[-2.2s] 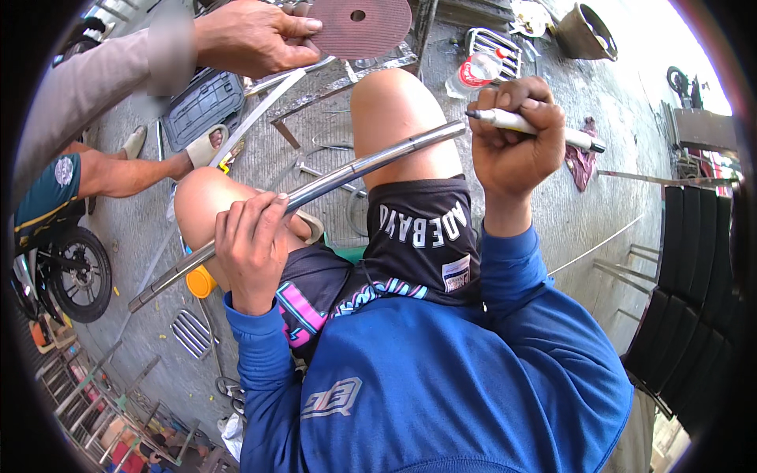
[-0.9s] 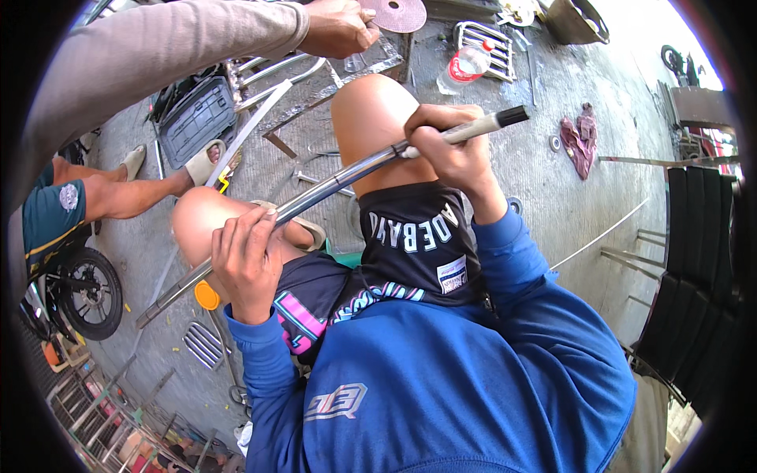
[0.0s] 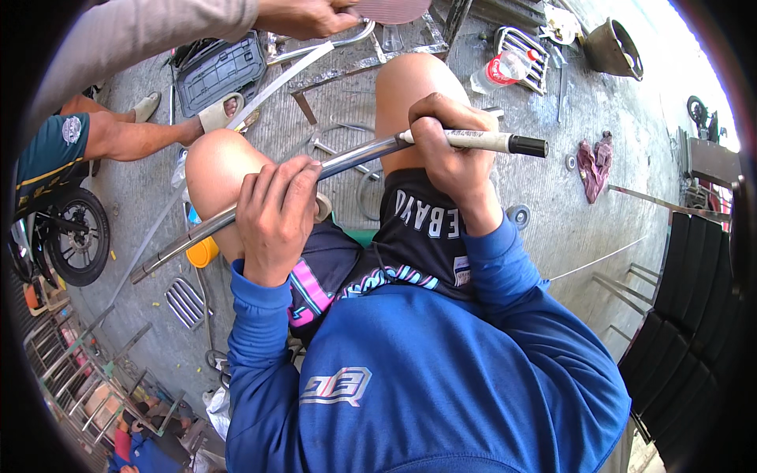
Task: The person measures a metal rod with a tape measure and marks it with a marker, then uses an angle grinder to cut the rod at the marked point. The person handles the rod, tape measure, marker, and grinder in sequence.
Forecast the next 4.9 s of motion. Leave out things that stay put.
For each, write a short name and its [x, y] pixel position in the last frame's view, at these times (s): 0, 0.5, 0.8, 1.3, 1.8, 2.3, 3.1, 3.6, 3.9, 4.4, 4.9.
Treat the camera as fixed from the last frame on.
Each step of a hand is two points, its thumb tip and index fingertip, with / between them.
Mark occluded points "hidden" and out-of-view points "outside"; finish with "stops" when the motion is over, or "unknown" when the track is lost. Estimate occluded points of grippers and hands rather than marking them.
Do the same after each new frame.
shiny metal rod: [317, 173] [319, 167] [318, 162] [322, 150] [326, 161] [327, 157] [320, 147] [263, 174] [324, 140] [316, 142] [308, 144]
white marker with black cap: [475, 140] [476, 133] [473, 121] [470, 106] [479, 113] [474, 101] [469, 94] [494, 99] [498, 100] [494, 52] [470, 92]
left hand: [310, 184]/[315, 162] [312, 179]/[314, 155] [315, 172]/[309, 150] [313, 165]/[307, 140] [322, 178]/[317, 149] [318, 172]/[315, 148] [316, 159]/[307, 142] [339, 148]/[322, 131] [416, 142]/[404, 125] [305, 169]/[277, 150] [271, 168]/[256, 155]
right hand: [426, 121]/[419, 128] [424, 123]/[419, 133] [422, 116]/[418, 125] [419, 103]/[413, 109] [426, 99]/[420, 111] [424, 98]/[421, 110] [411, 98]/[416, 99] [432, 62]/[420, 52] [444, 68]/[439, 43] [451, 9]/[448, 26] [450, 62]/[436, 54]

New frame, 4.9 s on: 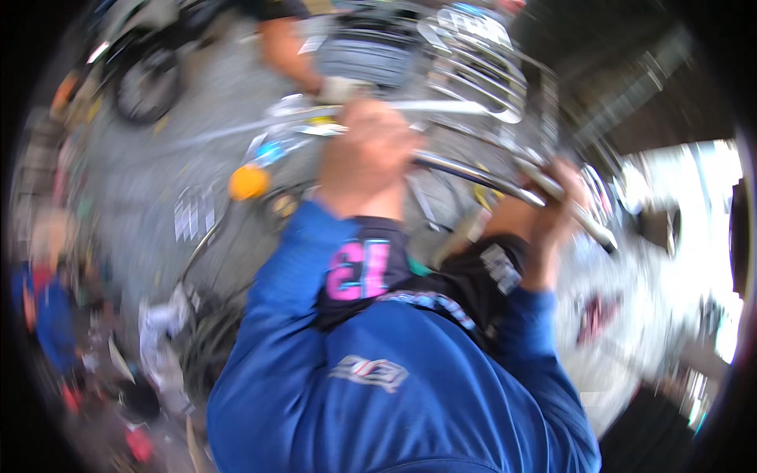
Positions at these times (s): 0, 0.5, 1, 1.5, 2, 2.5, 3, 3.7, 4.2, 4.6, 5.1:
shiny metal rod: [455, 169] [483, 184] [481, 181] [492, 186] [489, 200] [496, 204] [493, 203] [491, 198] [490, 197] stops
white marker with black cap: [570, 206] [548, 198] [551, 197] [551, 199] [548, 219] [554, 237] [550, 235] [549, 232] [550, 233] [551, 231] [550, 220]
left hand: [412, 164]/[411, 146] [436, 190]/[424, 162] [432, 163]/[427, 155] [423, 158]/[422, 149] [340, 182]/[341, 152] [334, 178]/[330, 158] [331, 176]/[325, 152] [334, 176]/[325, 144] [318, 165]/[316, 144] [305, 151]/[314, 145] [325, 178]/[317, 145]
right hand: [571, 181]/[564, 170] [526, 164]/[511, 161] [538, 169]/[526, 168] [543, 169]/[530, 165] [512, 194]/[501, 195] [523, 202]/[516, 202] [513, 201]/[511, 201] [513, 198]/[510, 198] [512, 198]/[511, 196] [513, 196]/[511, 196] [511, 183]/[509, 185]

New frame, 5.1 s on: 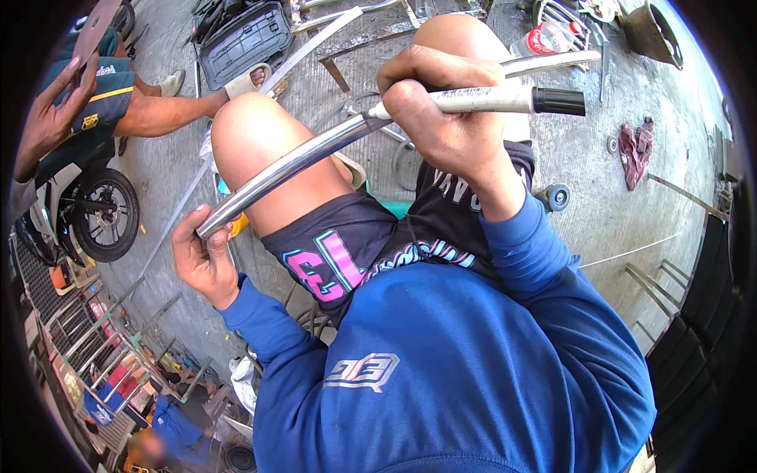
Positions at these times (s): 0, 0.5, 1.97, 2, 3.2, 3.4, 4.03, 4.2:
shiny metal rod: [378, 116] [377, 114] [376, 101] [375, 101] [275, 48] [267, 78] [277, 169] [279, 177]
left hand: [217, 232]/[198, 206] [210, 235]/[204, 202] [179, 212]/[215, 233] [181, 211]/[215, 234] [237, 194]/[227, 201] [272, 196]/[270, 205] [316, 232]/[322, 241] [318, 239]/[325, 247]

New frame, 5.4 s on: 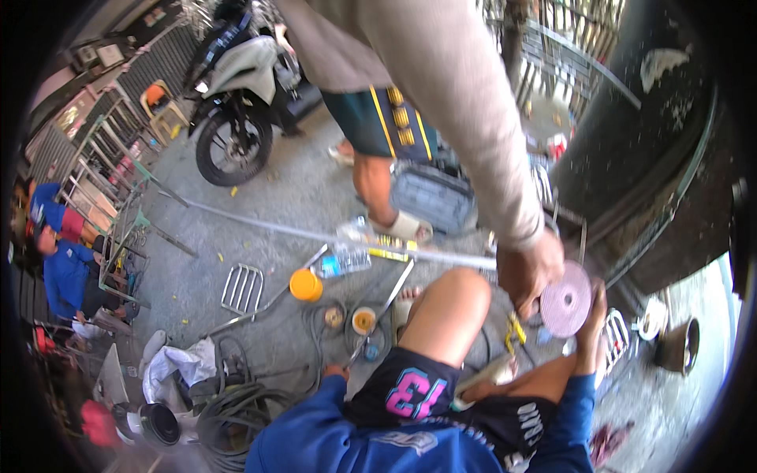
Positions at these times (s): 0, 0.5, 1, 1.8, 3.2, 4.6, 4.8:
white marker with black cap: hidden hidden hidden [541, 296] [443, 361] [464, 393] [464, 393]
red cutting disc: [565, 299] [565, 299] [565, 299] [565, 299] [565, 299] [489, 233] [469, 236]
teal angle grinder: hidden hidden hidden hidden [488, 456] [515, 293] [507, 299]
grey flap disc: [527, 455] [527, 455] [527, 455] [527, 455] [527, 455] hidden [497, 279]
left hand: [351, 368]/[339, 366] [470, 295]/[456, 279] [496, 308]/[500, 292] [516, 267]/[517, 281] [445, 362]/[435, 338] [481, 242]/[494, 226] [459, 255]/[445, 219]
right hand: [593, 287]/[586, 286] [492, 311]/[492, 296] [493, 301]/[499, 300] [596, 282]/[581, 305] [483, 453]/[485, 452] [485, 291]/[525, 250] [482, 307]/[508, 244]

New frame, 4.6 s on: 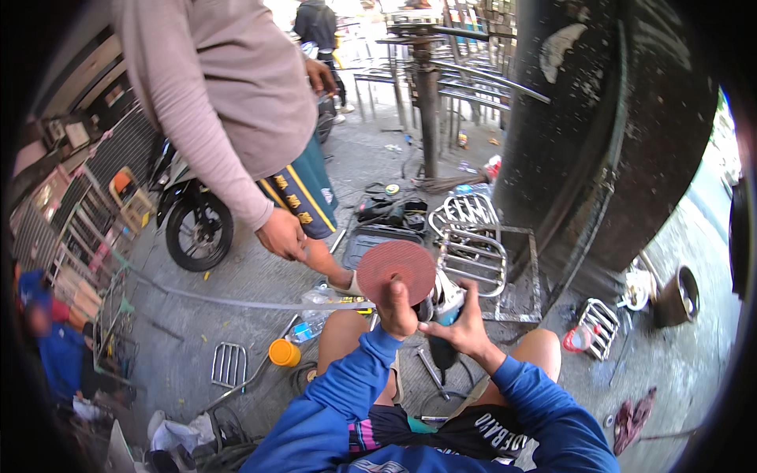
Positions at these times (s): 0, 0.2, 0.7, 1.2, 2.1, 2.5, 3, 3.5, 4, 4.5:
red cutting disc: [396, 274] [383, 281] [394, 265] [434, 271] [436, 278] [451, 273] [452, 269] [439, 268] [425, 266] [412, 268]
teal angle grinder: [445, 319] [434, 327] [458, 332] [479, 313] [488, 311] [494, 304] [488, 313] [485, 321] [476, 324] [463, 330]
grey flap disc: hidden [418, 311] [434, 305] [460, 294] [487, 264] [485, 265] [484, 267] [482, 268] [466, 279] [448, 290]
left hand: [396, 284]/[412, 266] [382, 298]/[369, 271] [398, 270]/[423, 248] [426, 254]/[464, 253] [459, 286]/[466, 267] [471, 282]/[470, 261] [468, 277]/[461, 257] [456, 272]/[440, 265] [446, 270]/[449, 259] [432, 271]/[444, 278]
right hand: [422, 324]/[454, 278] [417, 339]/[433, 278] [438, 336]/[465, 288] [468, 321]/[494, 277] [478, 308]/[500, 279] [487, 297]/[500, 279] [481, 304]/[497, 284] [477, 310]/[496, 285] [468, 321]/[495, 287] [450, 324]/[483, 288]

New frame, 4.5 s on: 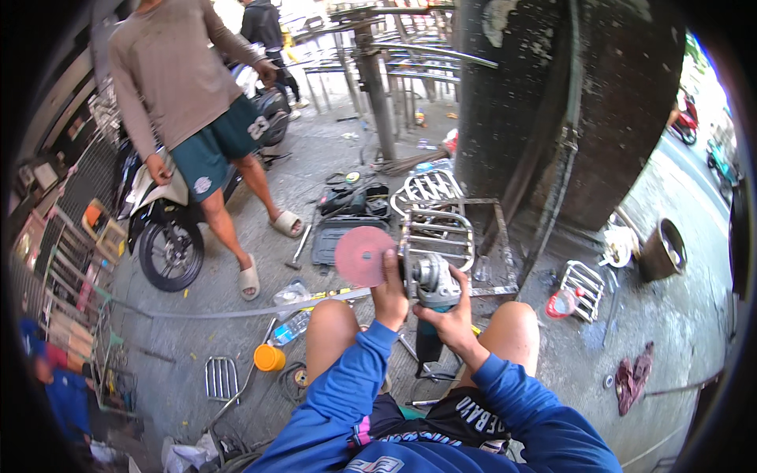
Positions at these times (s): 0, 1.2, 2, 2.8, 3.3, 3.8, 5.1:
red cutting disc: [365, 257] [342, 257] hidden [490, 257] [494, 258] [489, 256] [486, 261]
teal angle grinder: [431, 313] [434, 307] [525, 309] [476, 324] stops
grey flap disc: [409, 274] [402, 258] hidden hidden hidden hidden hidden
metal lock nut: hidden [403, 260] hidden [453, 284] [454, 282] [490, 254] [486, 259]
left hand: [388, 257]/[404, 262] [367, 243]/[382, 246] [315, 336]/[314, 340] [479, 265]/[445, 288] [480, 267]/[446, 284] [497, 254]/[491, 247] [480, 271]/[494, 250]
right hand: [415, 309]/[445, 267] [417, 301]/[445, 259] [545, 282]/[516, 273] [512, 288]/[457, 295] [517, 288]/[465, 285] [505, 286]/[457, 292] [506, 294]/[468, 289]

